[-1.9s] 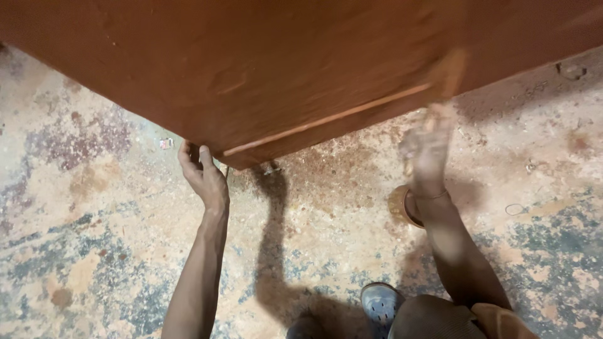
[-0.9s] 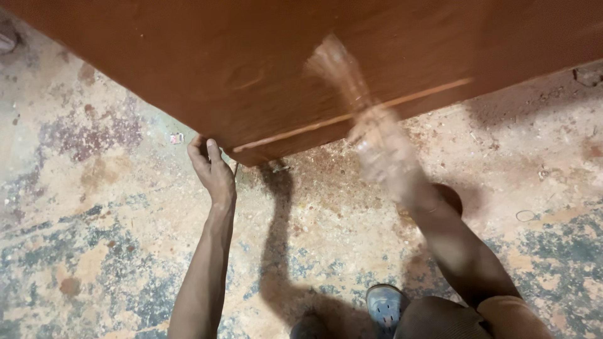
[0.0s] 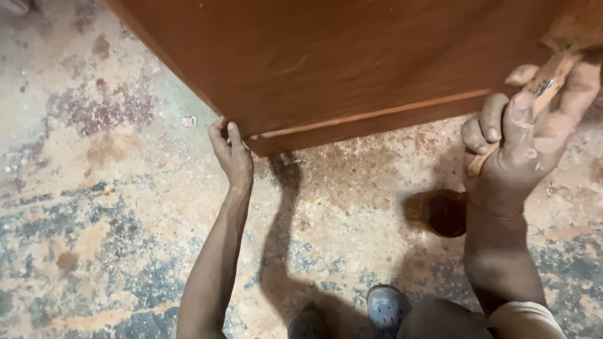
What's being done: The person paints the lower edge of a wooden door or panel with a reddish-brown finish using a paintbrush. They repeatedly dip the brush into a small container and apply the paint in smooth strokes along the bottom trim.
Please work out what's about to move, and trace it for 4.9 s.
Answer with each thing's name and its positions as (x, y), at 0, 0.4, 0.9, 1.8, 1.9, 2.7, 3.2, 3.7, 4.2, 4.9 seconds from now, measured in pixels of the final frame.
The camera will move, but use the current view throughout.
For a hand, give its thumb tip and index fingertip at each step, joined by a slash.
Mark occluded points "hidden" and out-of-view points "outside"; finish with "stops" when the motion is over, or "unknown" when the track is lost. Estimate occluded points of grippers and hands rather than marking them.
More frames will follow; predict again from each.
wide paintbrush with wooden handle: (565, 52) (323, 151) (301, 97) (302, 155) (315, 171) (381, 138) (330, 160) (412, 131) (413, 133) (411, 129)
left hand: (232, 125)/(229, 118) (233, 125)/(229, 117) (226, 124)/(228, 115) (220, 125)/(225, 113) stops
right hand: (509, 98)/(558, 61) (340, 186)/(325, 153) (322, 167)/(318, 116) (318, 186)/(310, 153) (322, 194)/(313, 168) (380, 147)/(377, 165) (343, 180)/(342, 169) (395, 156)/(402, 143) (394, 165)/(406, 147) (396, 158)/(405, 143)

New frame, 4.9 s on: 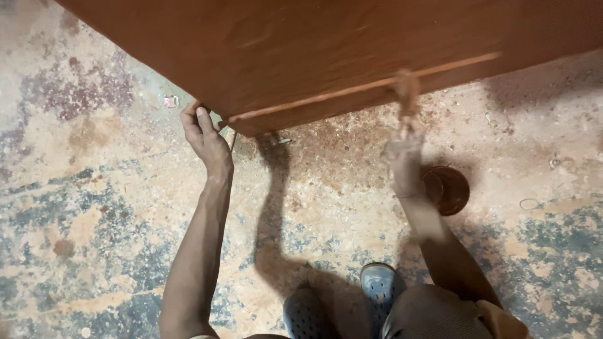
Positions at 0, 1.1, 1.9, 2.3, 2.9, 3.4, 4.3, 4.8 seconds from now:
wide paintbrush with wooden handle: (407, 105) (351, 107) (362, 104) (333, 106) (301, 120) (312, 155) (259, 133) (449, 112)
left hand: (198, 110)/(201, 102) (195, 109)/(202, 103) (200, 108)/(207, 103) (201, 109)/(208, 105) (206, 108)/(214, 101) (211, 112)/(217, 101) (202, 132)/(202, 121) (212, 132)/(209, 120)
right hand: (391, 138)/(400, 121) (349, 150)/(354, 141) (370, 133)/(359, 127) (335, 162)/(337, 128) (317, 170)/(315, 132) (324, 187)/(319, 160) (276, 156)/(270, 146) (440, 136)/(428, 143)

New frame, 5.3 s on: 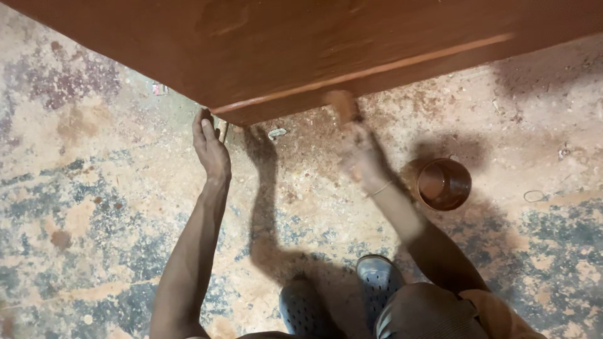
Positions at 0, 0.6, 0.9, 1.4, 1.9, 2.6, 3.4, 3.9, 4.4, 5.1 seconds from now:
wide paintbrush with wooden handle: (348, 113) (322, 138) (380, 168) (464, 185) (461, 179) (478, 183) (416, 87) (479, 47) (264, 123) (428, 88)
left hand: (205, 122)/(202, 110) (215, 128)/(204, 116) (338, 158)/(320, 121) (376, 178)/(366, 143) (371, 174)/(360, 141) (354, 139)/(346, 99) (159, 123)/(113, 92) (192, 132)/(160, 91) (188, 125)/(187, 80) (191, 130)/(177, 87)
right hand: (342, 143)/(340, 131) (332, 169)/(331, 156) (417, 214)/(399, 175) (492, 213)/(488, 215) (468, 202)/(470, 206) (504, 203)/(488, 197) (449, 142)/(435, 125) (475, 113)/(467, 103) (283, 171)/(279, 151) (411, 127)/(409, 112)

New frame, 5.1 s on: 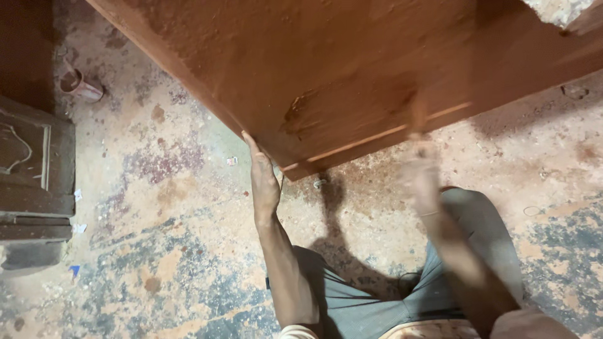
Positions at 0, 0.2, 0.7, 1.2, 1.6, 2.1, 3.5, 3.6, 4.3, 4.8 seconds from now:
wide paintbrush with wooden handle: (418, 122) (327, 153) (303, 108) (292, 169) (312, 114) (326, 140) (444, 78) (479, 58) (481, 109) (342, 147)
left hand: (259, 154)/(244, 132) (253, 154)/(246, 130) (245, 155)/(243, 130) (233, 158)/(237, 131) (237, 157)/(242, 132) (244, 156)/(245, 129) (245, 155)/(230, 130) (245, 154)/(229, 131) (251, 153)/(233, 127) (245, 154)/(236, 130)
right hand: (411, 151)/(408, 141) (339, 190)/(339, 172) (343, 169)/(328, 126) (313, 202)/(300, 176) (345, 151)/(331, 124) (343, 177)/(339, 151) (468, 139)/(468, 100) (499, 144)/(516, 99) (464, 146)/(462, 142) (358, 175)/(349, 172)

